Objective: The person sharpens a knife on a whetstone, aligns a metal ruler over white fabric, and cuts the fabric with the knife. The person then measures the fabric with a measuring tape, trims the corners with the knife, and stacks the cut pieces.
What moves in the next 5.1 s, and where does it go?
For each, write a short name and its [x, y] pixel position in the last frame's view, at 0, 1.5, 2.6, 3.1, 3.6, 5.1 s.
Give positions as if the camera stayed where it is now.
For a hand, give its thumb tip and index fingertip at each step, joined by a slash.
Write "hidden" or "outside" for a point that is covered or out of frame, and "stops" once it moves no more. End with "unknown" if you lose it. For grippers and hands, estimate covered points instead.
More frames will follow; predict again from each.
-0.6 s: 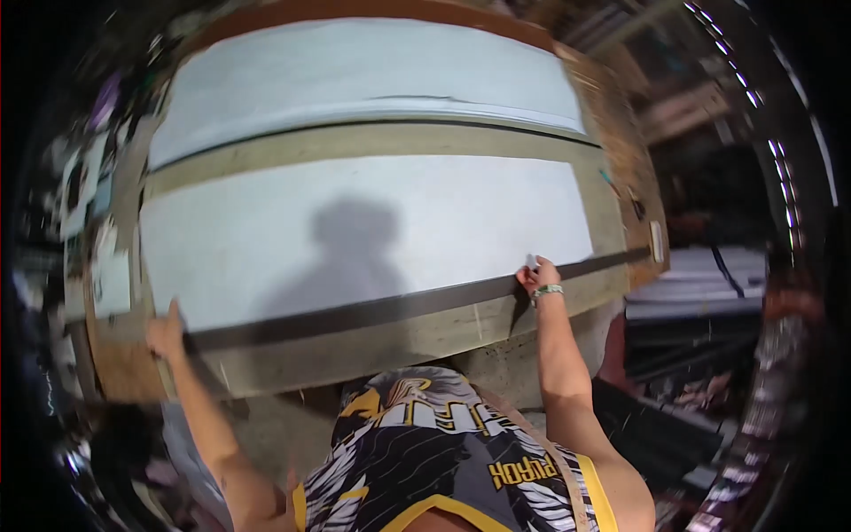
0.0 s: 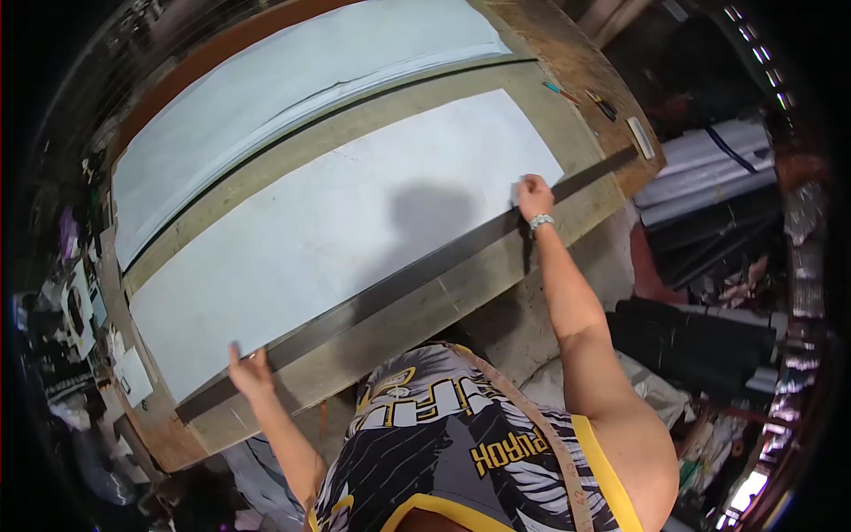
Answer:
single long white fabric piece: [348, 223] [308, 243] [266, 102] [279, 97] [279, 97] [316, 69]
stack of white fabric pieces: [282, 82] [282, 82] [282, 82] [282, 82] [282, 82] [319, 69]
left hand: [231, 345]/[237, 336] [195, 365]/[199, 368] [184, 137]/[161, 145] [228, 159]/[217, 133] [182, 174]/[188, 141] [256, 111]/[270, 119]
right hand: [519, 183]/[526, 179] [529, 158]/[514, 162] [368, 54]/[388, 38] [330, 99]/[321, 67] [292, 63]/[294, 39] [426, 43]/[405, 68]

